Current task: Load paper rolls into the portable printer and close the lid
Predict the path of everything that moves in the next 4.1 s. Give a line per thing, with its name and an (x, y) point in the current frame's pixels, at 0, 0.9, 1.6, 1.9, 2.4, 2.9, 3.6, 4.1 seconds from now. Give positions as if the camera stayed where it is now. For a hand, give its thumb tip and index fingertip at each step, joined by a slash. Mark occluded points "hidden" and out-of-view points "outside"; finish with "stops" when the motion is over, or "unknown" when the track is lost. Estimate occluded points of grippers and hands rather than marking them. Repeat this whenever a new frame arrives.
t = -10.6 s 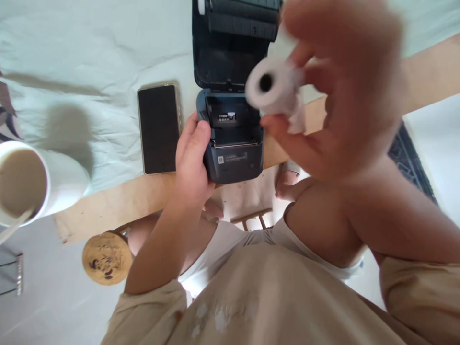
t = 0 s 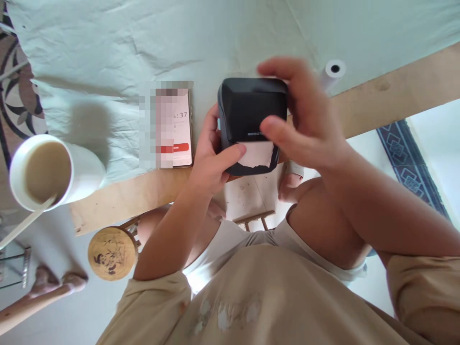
dark portable printer with hinged lid: (251, 128) (249, 129) (241, 130) (249, 129) (256, 132) (247, 126) (249, 126) (250, 129)
white paper roll with narrow core: (328, 77) (328, 77) (328, 77) (328, 77) (328, 77) (326, 77) (324, 78) (378, 46)
thin paper roll with wide black core: hidden hidden hidden (252, 119) (258, 129) (346, 77) (299, 122) (299, 122)
left hand: (249, 136)/(235, 109) (215, 109)/(231, 101) (210, 117)/(224, 110) (223, 109)/(236, 109) (238, 122)/(247, 113) (221, 112)/(233, 109) (226, 113)/(236, 109) (230, 114)/(237, 109)
right hand: (262, 123)/(259, 72) (257, 129)/(251, 84) (252, 146)/(244, 93) (284, 91)/(295, 76) (265, 134)/(259, 122) (286, 112)/(288, 90) (312, 103)/(315, 62) (295, 119)/(291, 62)

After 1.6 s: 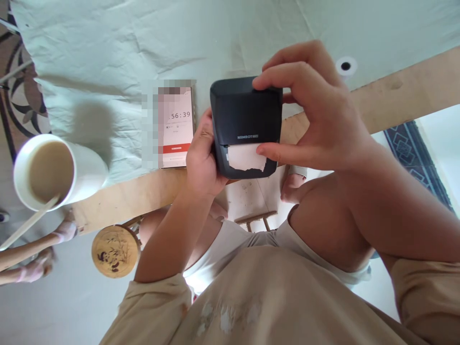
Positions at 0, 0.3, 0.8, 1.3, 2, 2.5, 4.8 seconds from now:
dark portable printer with hinged lid: (246, 129) (255, 129) (262, 133) (252, 126) (255, 126) (256, 128) (259, 132)
white paper roll with narrow core: (343, 70) (343, 70) (343, 70) (339, 73) (335, 75) (400, 39) (261, 128)
thin paper roll with wide black core: hidden (258, 119) (264, 129) (361, 74) (308, 122) stops
left hand: (214, 116)/(228, 108) (228, 108)/(241, 107) (244, 122)/(253, 112) (226, 111)/(238, 108) (231, 113)/(241, 107) (235, 113)/(243, 108) (259, 146)/(244, 110)
right hand: (258, 147)/(250, 91) (295, 89)/(307, 72) (270, 133)/(264, 121) (294, 111)/(296, 88) (320, 101)/(324, 58) (302, 118)/(299, 58) (284, 137)/(272, 118)

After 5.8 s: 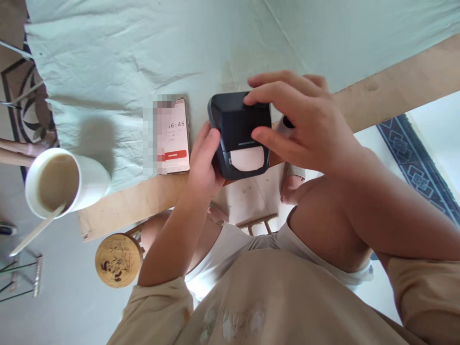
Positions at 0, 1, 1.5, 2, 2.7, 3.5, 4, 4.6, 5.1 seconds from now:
white paper roll with narrow core: hidden (243, 123) (297, 95) (347, 69) (328, 84) stops
thin paper roll with wide black core: (285, 126) (285, 126) (285, 126) (285, 126) (283, 122) (294, 108) (308, 94) (237, 107) (233, 135)
left hand: (215, 122)/(231, 121) (224, 126)/(234, 123) (222, 128)/(231, 128) (222, 122)/(234, 124) (222, 124)/(232, 125) (218, 120)/(235, 118) (220, 121)/(233, 121) (224, 125)/(232, 126) (226, 128)/(227, 126)
right hand: (252, 129)/(246, 105) (255, 114)/(257, 121) unknown

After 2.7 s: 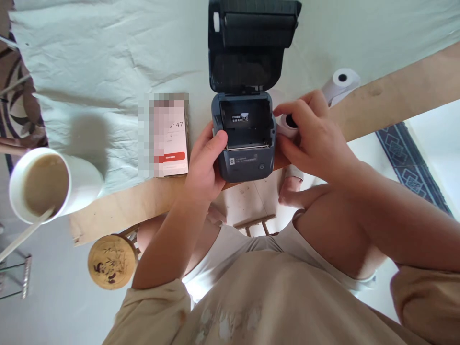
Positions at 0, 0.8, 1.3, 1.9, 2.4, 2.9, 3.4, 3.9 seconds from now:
thin paper roll with wide black core: (287, 126) (301, 112) (322, 97) (253, 107) (241, 137) (247, 140) hidden hidden
left hand: (223, 127)/(235, 128) (220, 123)/(237, 120) (222, 124)/(235, 124) (226, 129)/(234, 129) (229, 132)/(229, 129) (248, 153)/(230, 126) (239, 135)/(232, 126) (209, 124)/(233, 124)
right hand: (282, 140)/(271, 114) (291, 117)/(298, 89) (297, 106)/(318, 58) (265, 126)/(227, 82) (238, 167)/(244, 167) (305, 75)/(303, 24) (240, 146)/(238, 104) (256, 126)/(250, 98)

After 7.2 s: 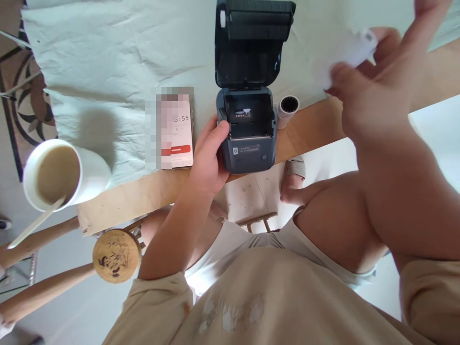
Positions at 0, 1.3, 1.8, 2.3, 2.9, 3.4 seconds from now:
white paper roll with narrow core: (348, 58) hidden (246, 128) (255, 131) hidden hidden

